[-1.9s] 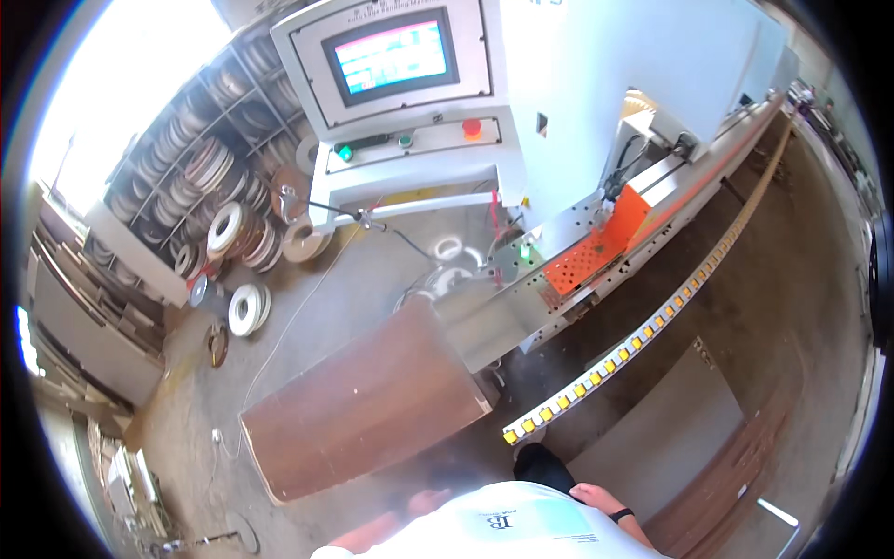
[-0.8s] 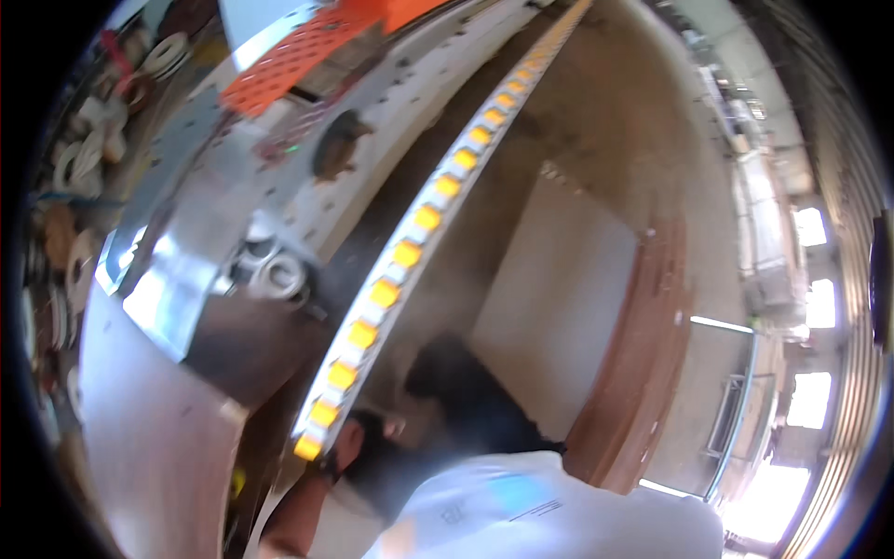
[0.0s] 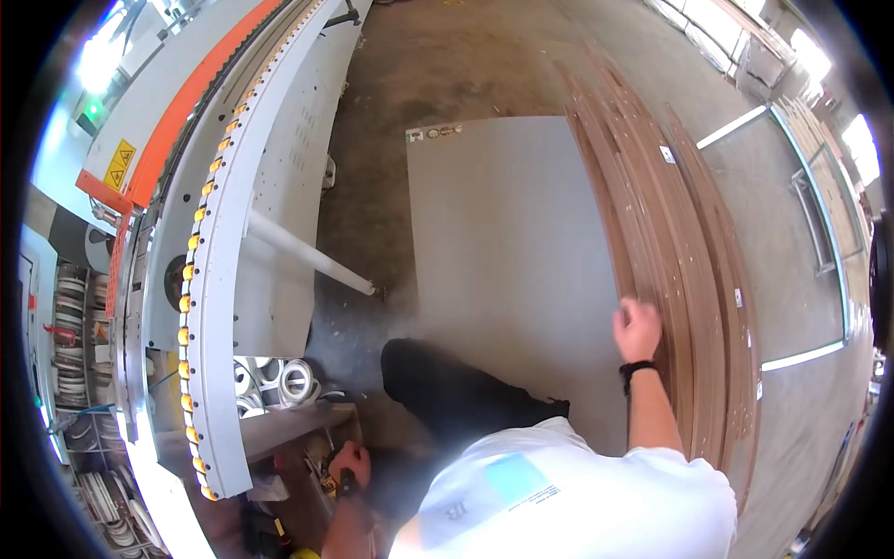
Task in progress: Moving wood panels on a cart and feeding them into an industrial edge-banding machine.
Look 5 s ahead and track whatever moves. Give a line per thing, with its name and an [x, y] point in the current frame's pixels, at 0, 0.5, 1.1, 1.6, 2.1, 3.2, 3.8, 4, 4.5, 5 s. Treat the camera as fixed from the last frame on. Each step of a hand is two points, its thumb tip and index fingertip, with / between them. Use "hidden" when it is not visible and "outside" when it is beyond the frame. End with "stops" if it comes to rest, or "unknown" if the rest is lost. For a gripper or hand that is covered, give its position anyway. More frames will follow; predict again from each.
long brown wood strip: [670, 259] [670, 259] [695, 285] [689, 281] [669, 293] [555, 296] [530, 273] [484, 286] [371, 391] [250, 491]
left hand: [361, 445]/[357, 447] [356, 465]/[351, 467] [353, 462]/[349, 462] [358, 448]/[354, 451] [355, 455]/[353, 457] [347, 442]/[344, 444] [369, 413]/[365, 409] [393, 411]/[390, 403] [349, 552]/[310, 513] outside
right hand: [620, 311]/[625, 301] [666, 317]/[704, 304] [690, 330]/[707, 318] [688, 335]/[710, 316] [668, 363]/[691, 344] [584, 417]/[605, 397] [551, 301]/[554, 300] [488, 304]/[487, 307] [397, 291]/[388, 299] [278, 358]/[282, 360]

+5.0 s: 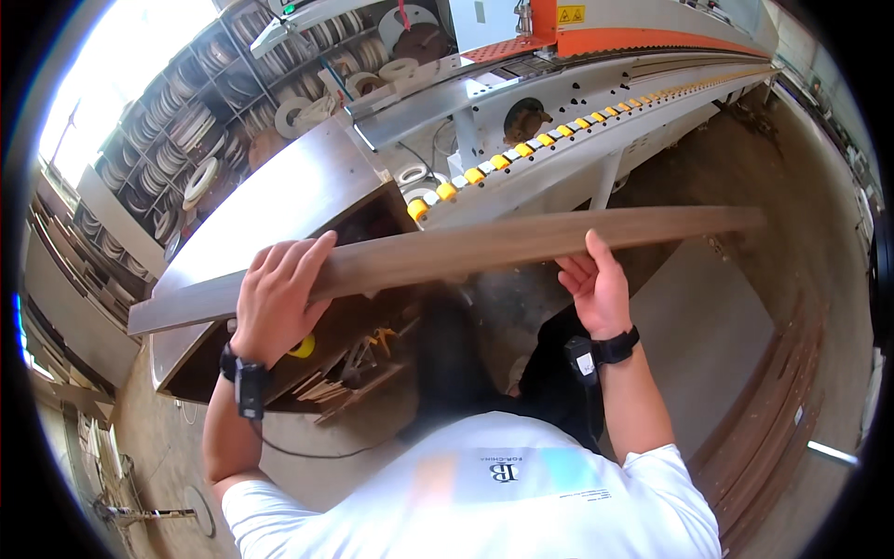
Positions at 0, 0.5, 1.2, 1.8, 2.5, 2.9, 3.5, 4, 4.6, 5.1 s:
long brown wood strip: [440, 252] [428, 214] [361, 137] [350, 124] [356, 113] [325, 135] [352, 122] [376, 114] [403, 102] [427, 92]
left hand: [317, 293]/[328, 229] [394, 258]/[390, 194] [333, 162]/[336, 142] [405, 109]/[396, 110] [448, 83]/[439, 85] [414, 100]/[392, 85] [391, 121]/[349, 116] stops
right hand: [593, 228]/[581, 232] [492, 201]/[480, 207] [600, 353]/[592, 356] [579, 341]/[575, 349] [578, 337]/[575, 346] [582, 336]/[578, 341] [584, 341]/[580, 346] stops

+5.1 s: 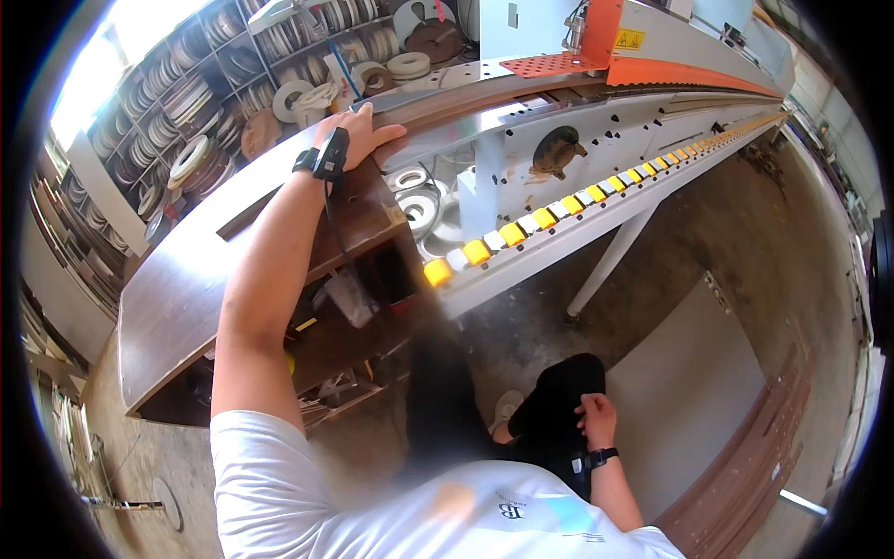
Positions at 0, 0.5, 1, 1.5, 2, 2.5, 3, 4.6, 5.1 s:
long brown wood strip: [454, 101] [462, 99] [482, 92] [530, 84] [520, 79] [519, 77] hidden hidden hidden
long brown wood strip: hidden hidden hidden hidden [702, 528] [685, 542] [767, 521] [787, 356] [607, 423]
left hand: [401, 127]/[362, 113] [336, 146]/[325, 118] [378, 131]/[379, 118] [455, 111]/[458, 106] [426, 97]/[426, 93] [428, 100]/[428, 97] [431, 99]/[431, 97] [636, 334]/[708, 286] [526, 421]/[583, 364]
right hand: [585, 393]/[582, 399] [585, 392]/[580, 396] [582, 394]/[579, 399] [585, 401]/[581, 404] [680, 512]/[693, 513] outside outside unknown

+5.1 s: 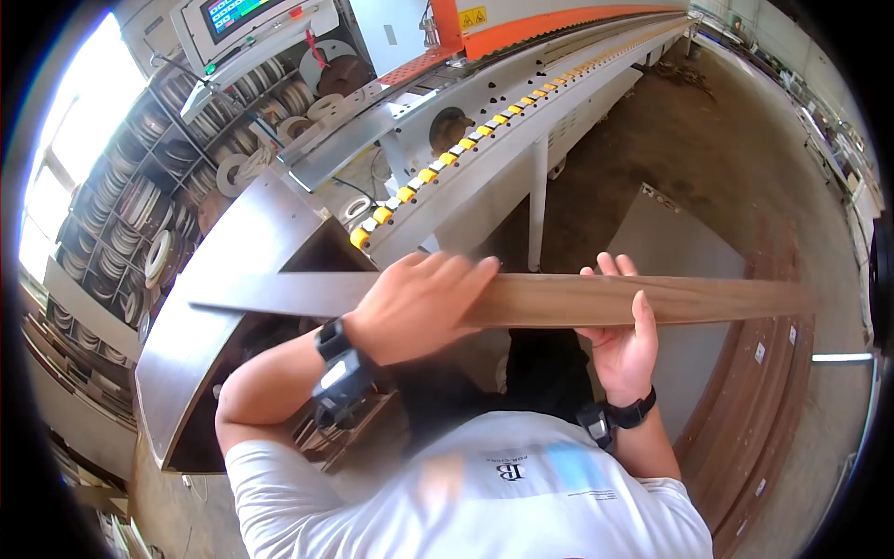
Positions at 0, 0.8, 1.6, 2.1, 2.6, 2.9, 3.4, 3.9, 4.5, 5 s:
long brown wood strip: [524, 300] [442, 225] [272, 188] [271, 182] [291, 161] [296, 156] [264, 196] [269, 192] [311, 159] [314, 153]
left hand: [465, 331]/[484, 262] [351, 289]/[355, 242] [305, 178]/[300, 170] [329, 148]/[322, 152] [364, 119]/[354, 125] [350, 132]/[348, 126] [225, 254]/[222, 244] [240, 233]/[236, 230] [294, 178]/[288, 173] [205, 279]/[201, 273]
right hand: [656, 287]/[630, 253] [512, 274]/[498, 267] [532, 330]/[529, 331] [538, 326]/[535, 328] [539, 332]/[536, 332] [545, 327]/[541, 328] stops

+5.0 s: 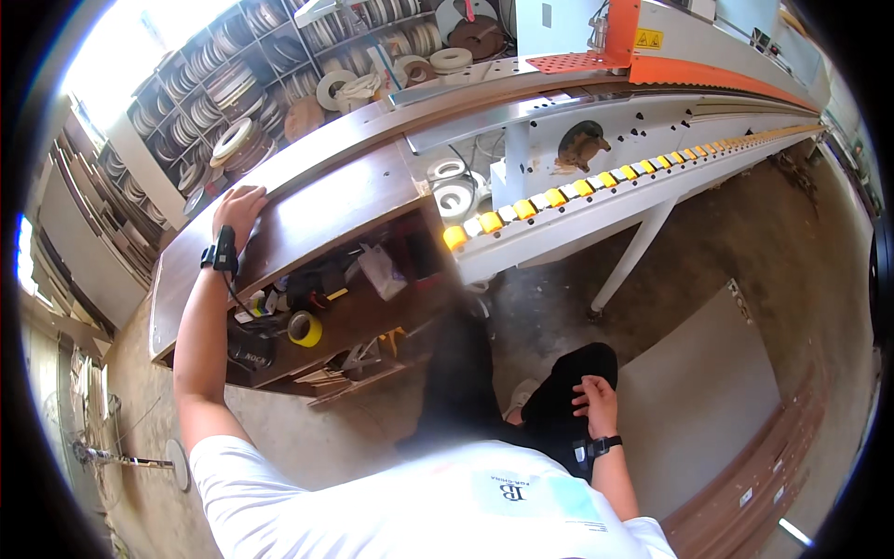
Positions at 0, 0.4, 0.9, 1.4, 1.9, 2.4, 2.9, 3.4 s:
long brown wood strip: [433, 106] [455, 104] [483, 95] [525, 87] [548, 80] [544, 75] [565, 78] hidden
long brown wood strip: hidden hidden hidden hidden hidden [707, 554] [707, 554] outside
left hand: [265, 193]/[264, 184] [304, 169]/[302, 162] [376, 135]/[370, 129] [449, 107]/[442, 105] [500, 91]/[497, 89] [480, 87]/[473, 85] [472, 96]/[459, 96] [456, 102]/[451, 102]
right hand: [586, 377]/[582, 376] [586, 379]/[583, 379] [586, 382]/[583, 383] [589, 388]/[585, 386] [594, 392]/[590, 388] [651, 450]/[652, 449] outside outside

